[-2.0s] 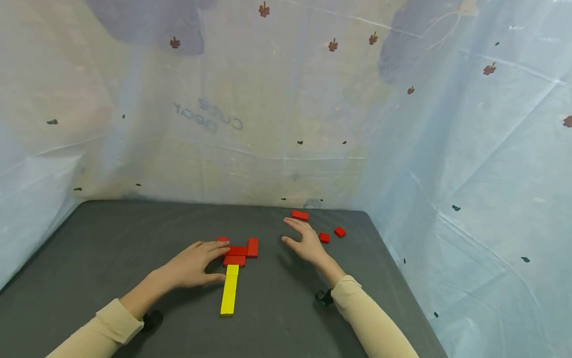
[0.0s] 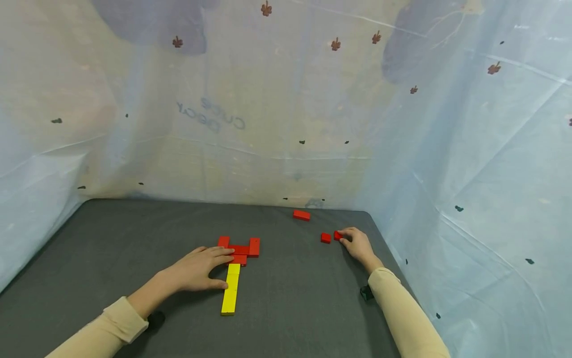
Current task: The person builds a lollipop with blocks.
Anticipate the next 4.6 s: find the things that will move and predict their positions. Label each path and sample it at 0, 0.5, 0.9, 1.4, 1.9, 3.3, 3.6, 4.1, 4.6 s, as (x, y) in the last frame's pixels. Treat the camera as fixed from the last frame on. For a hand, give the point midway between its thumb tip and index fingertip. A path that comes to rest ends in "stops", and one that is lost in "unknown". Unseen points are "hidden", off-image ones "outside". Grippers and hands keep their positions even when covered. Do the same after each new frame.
small red square block: (338, 235) (326, 230) (295, 229) (258, 233) (239, 235) (233, 241) stops
right hand: (337, 237) (324, 232) (293, 231) (256, 234) (236, 237) (232, 239) (231, 239) (238, 235) (272, 226)

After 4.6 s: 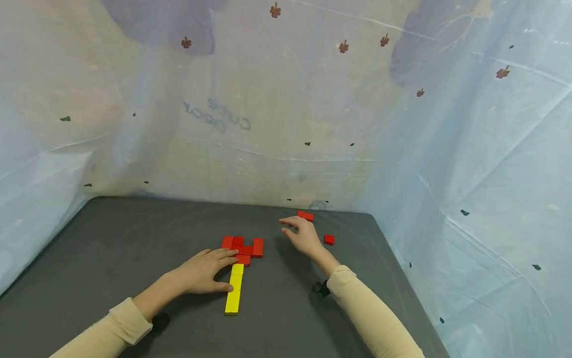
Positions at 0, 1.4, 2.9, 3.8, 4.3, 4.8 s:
small red square block: (329, 240) (329, 241) (291, 235) (253, 237) (249, 238) (248, 241)
right hand: (277, 226) (325, 242) (288, 237) (249, 239) stops

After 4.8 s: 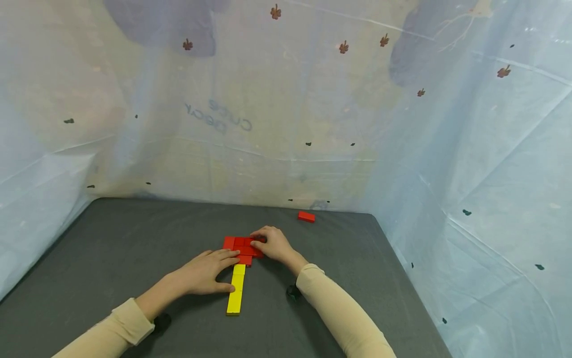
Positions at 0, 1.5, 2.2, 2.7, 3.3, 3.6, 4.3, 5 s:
red rectangular block: (307, 216) (307, 216) (306, 216) (305, 216) (304, 221) (301, 223) (283, 221) (255, 227)
right hand: (246, 241) (294, 227) (306, 217) (306, 218) (304, 223) (301, 225) (282, 223) (255, 228)

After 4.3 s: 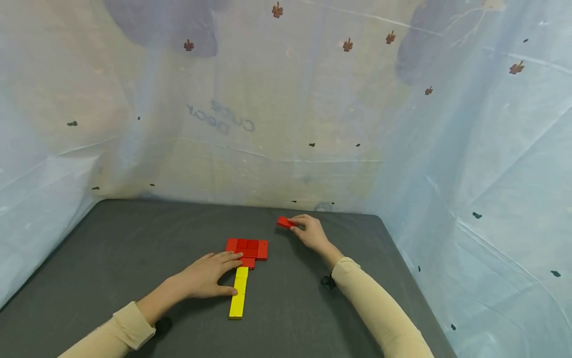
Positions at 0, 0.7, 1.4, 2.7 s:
red rectangular block: (286, 223) (257, 229) (248, 234) (248, 235)
right hand: (285, 225) (258, 230) (248, 235) (249, 233)

